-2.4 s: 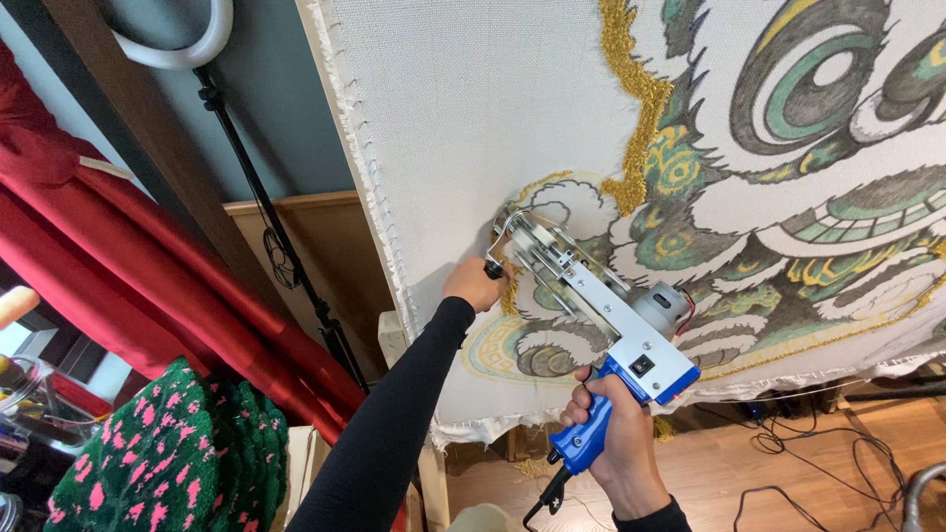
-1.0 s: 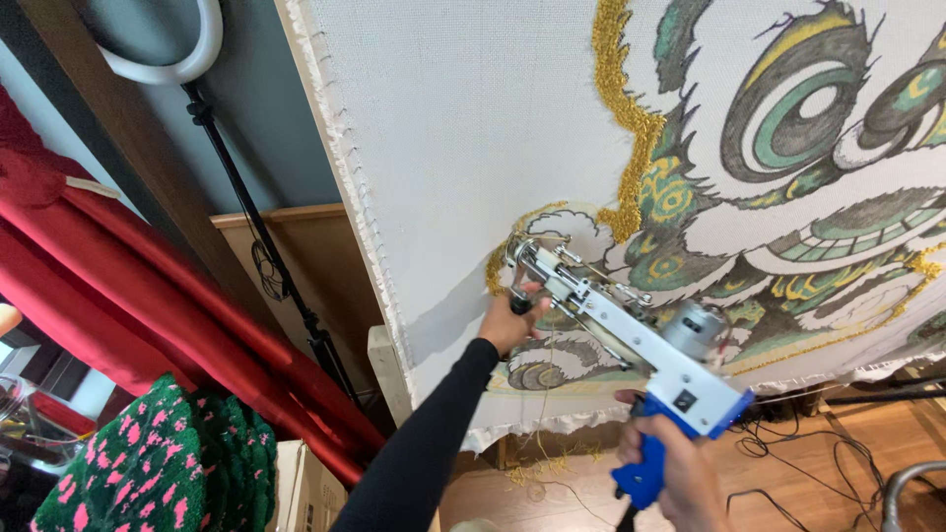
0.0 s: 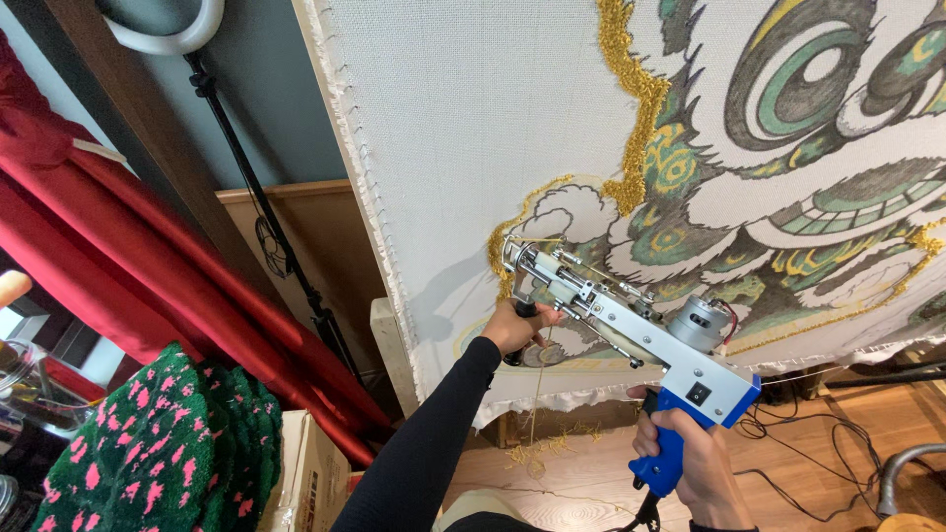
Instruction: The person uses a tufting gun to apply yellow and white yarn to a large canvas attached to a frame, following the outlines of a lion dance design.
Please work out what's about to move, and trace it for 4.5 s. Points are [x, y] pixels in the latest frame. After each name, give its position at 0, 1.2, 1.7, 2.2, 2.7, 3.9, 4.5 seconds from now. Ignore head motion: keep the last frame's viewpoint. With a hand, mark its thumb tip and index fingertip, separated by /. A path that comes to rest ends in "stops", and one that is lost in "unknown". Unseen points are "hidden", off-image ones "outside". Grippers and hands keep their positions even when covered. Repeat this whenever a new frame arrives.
blue and silver tufting gun: [650, 340] [587, 327] [602, 325] [659, 350] [644, 348] [577, 318] [612, 328]
left hand: [555, 313]/[557, 317] [510, 271]/[495, 287] [524, 276]/[519, 277] [565, 302]/[564, 303] [558, 310]/[556, 314] [524, 269]/[517, 283] [544, 284]/[535, 285]
right hand: [658, 416]/[633, 394] [571, 379]/[573, 371] [594, 388]/[588, 365] [662, 429]/[640, 397] [645, 427]/[626, 400] [580, 378]/[592, 348] [614, 394]/[609, 361]

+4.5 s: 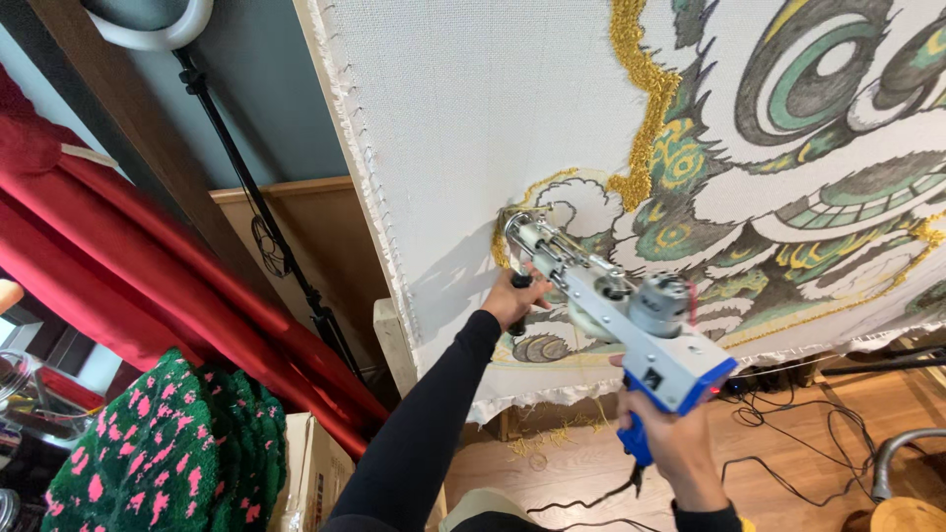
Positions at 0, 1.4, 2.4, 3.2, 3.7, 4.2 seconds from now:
blue and silver tufting gun: [621, 328] [833, 324] [574, 346] [632, 324] [698, 330] [713, 343]
yellow yarn strand: [563, 396] [645, 394] outside outside [570, 392] [570, 392]
left hand: [549, 283]/[539, 284] [649, 287]/[646, 287] [475, 348]/[471, 359] [503, 326]/[501, 326] [562, 322]/[560, 329] [585, 329]/[581, 336]
right hand: [625, 397]/[620, 364] [635, 415]/[620, 401] outside [809, 459]/[717, 372] [738, 386]/[708, 396] [748, 395]/[719, 403]

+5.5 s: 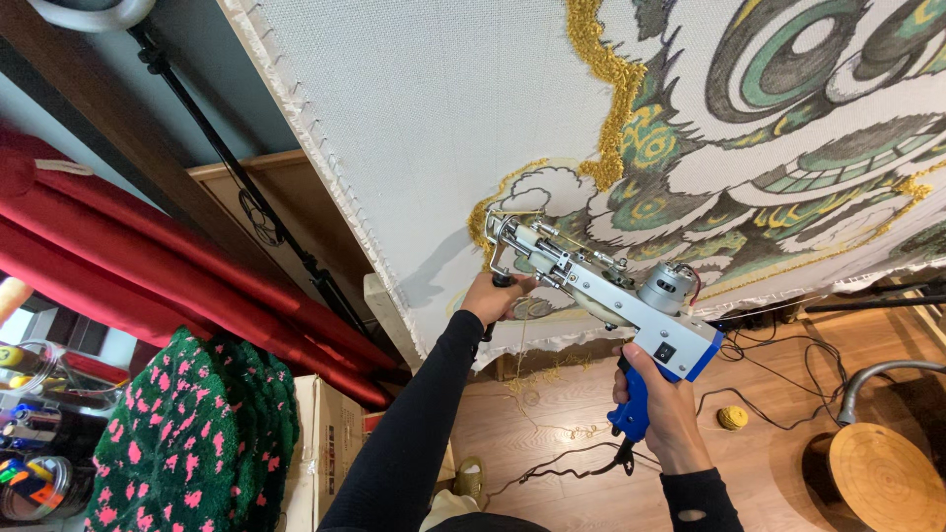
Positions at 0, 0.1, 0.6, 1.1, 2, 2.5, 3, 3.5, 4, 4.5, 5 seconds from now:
blue and silver tufting gun: [624, 307] [623, 306] [578, 314] [555, 318] [595, 318] [644, 340] [617, 333] [616, 332] [576, 308] [554, 308] [566, 307]
left hand: [535, 282]/[532, 286] [534, 280]/[529, 285] [506, 267]/[484, 284] [475, 258]/[446, 256] [521, 277]/[516, 271] [550, 289]/[545, 289] [536, 297]/[533, 299] [537, 295]/[534, 298] [511, 265]/[500, 281] [487, 258]/[467, 269] [497, 253]/[477, 266]
right hand: [629, 348]/[619, 354] [627, 347]/[617, 352] [572, 351]/[588, 345] [545, 361]/[552, 366] [599, 384]/[597, 362] [642, 401]/[631, 378] [619, 392]/[609, 375] [616, 388]/[606, 372] [576, 360]/[577, 344] [550, 358]/[557, 353] [563, 359]/[565, 350]

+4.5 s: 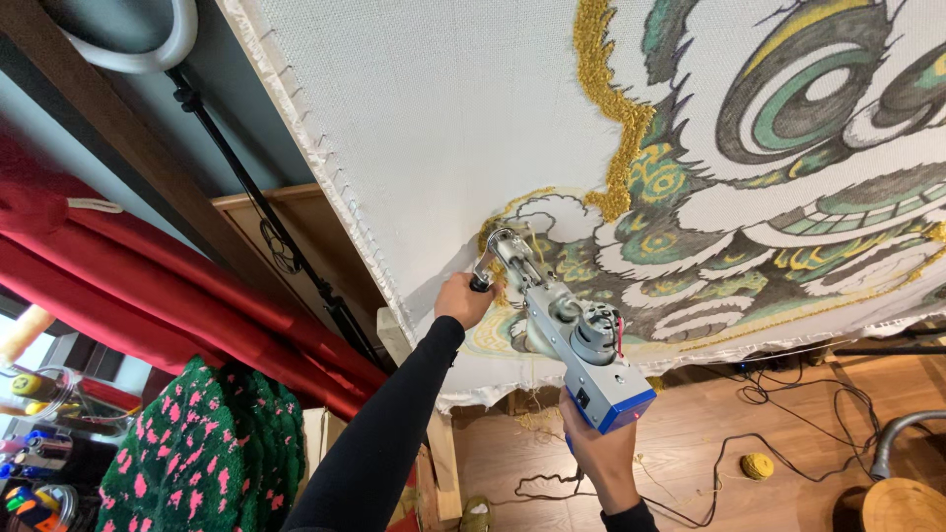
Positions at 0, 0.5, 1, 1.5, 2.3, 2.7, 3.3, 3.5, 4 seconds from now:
blue and silver tufting gun: [568, 340] [580, 340] [659, 368] [631, 367] [608, 352] [571, 342] [581, 343] [614, 349] [669, 370]
left hand: [501, 286]/[481, 296] [511, 282]/[491, 293] [565, 310]/[563, 314] [548, 323]/[546, 324] [532, 306]/[530, 306] [512, 287]/[488, 304] [518, 287]/[504, 298] [542, 297]/[538, 295] [575, 315]/[571, 313]
right hand: [563, 393]/[570, 388] [576, 394]/[578, 385] [661, 440]/[646, 414] [634, 437]/[622, 416] [599, 410]/[596, 397] [562, 394]/[567, 390] [573, 403]/[571, 394] [609, 419]/[603, 396] [665, 441]/[647, 420]

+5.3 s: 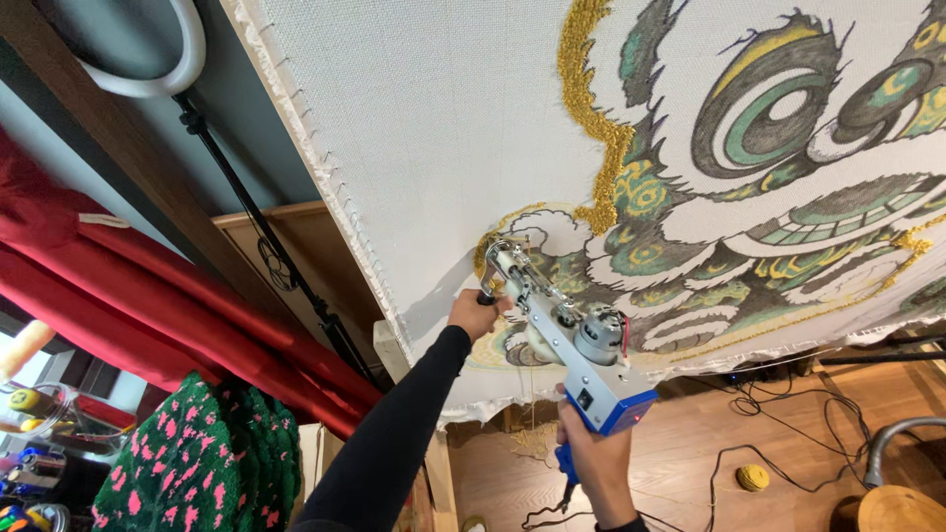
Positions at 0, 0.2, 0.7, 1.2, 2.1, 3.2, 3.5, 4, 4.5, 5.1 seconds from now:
blue and silver tufting gun: [565, 346] [563, 345] [574, 347] [581, 338] [574, 343] [685, 362] [687, 380] [640, 377] [638, 381] [632, 370]
left hand: [512, 300]/[500, 311] [506, 297]/[499, 308] [512, 293]/[501, 305] [514, 293]/[504, 296] [521, 284]/[518, 295] [590, 305]/[588, 311] [587, 324]/[583, 321] [550, 337]/[550, 346] [548, 342]/[550, 349] [542, 335]/[545, 339]
right hand: [564, 406]/[567, 390] [557, 400]/[560, 397] [563, 403]/[561, 397] [569, 399]/[561, 394] [571, 400]/[574, 388] [684, 445]/[667, 413] [683, 460]/[662, 430] [635, 446]/[617, 428] [638, 449]/[619, 432] [628, 440]/[609, 422]

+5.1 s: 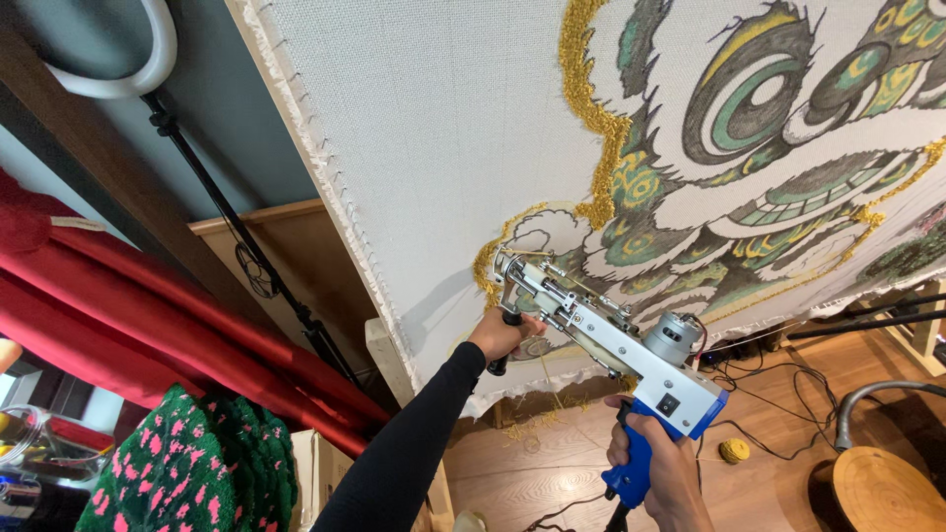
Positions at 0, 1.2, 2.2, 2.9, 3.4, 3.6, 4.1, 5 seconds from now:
blue and silver tufting gun: [628, 350] [589, 318] [645, 351] [688, 353] [656, 356] [685, 349] [680, 309] [621, 362]
yellow yarn strand: [550, 387] [550, 387] [550, 387] [550, 387] [550, 387] [626, 407] [779, 449] hidden
left hand: [538, 324]/[541, 328] [512, 281]/[496, 297] [560, 319]/[548, 312] [584, 298]/[584, 303] [560, 321]/[550, 315] [574, 314]/[566, 312] [549, 293]/[543, 288] [522, 341]/[518, 346]
right hand: [632, 417]/[611, 402] [582, 377]/[570, 379] [653, 421]/[630, 403] [696, 426]/[669, 404] [662, 427]/[640, 409] [636, 402]/[611, 398] [850, 518]/[874, 524] unknown

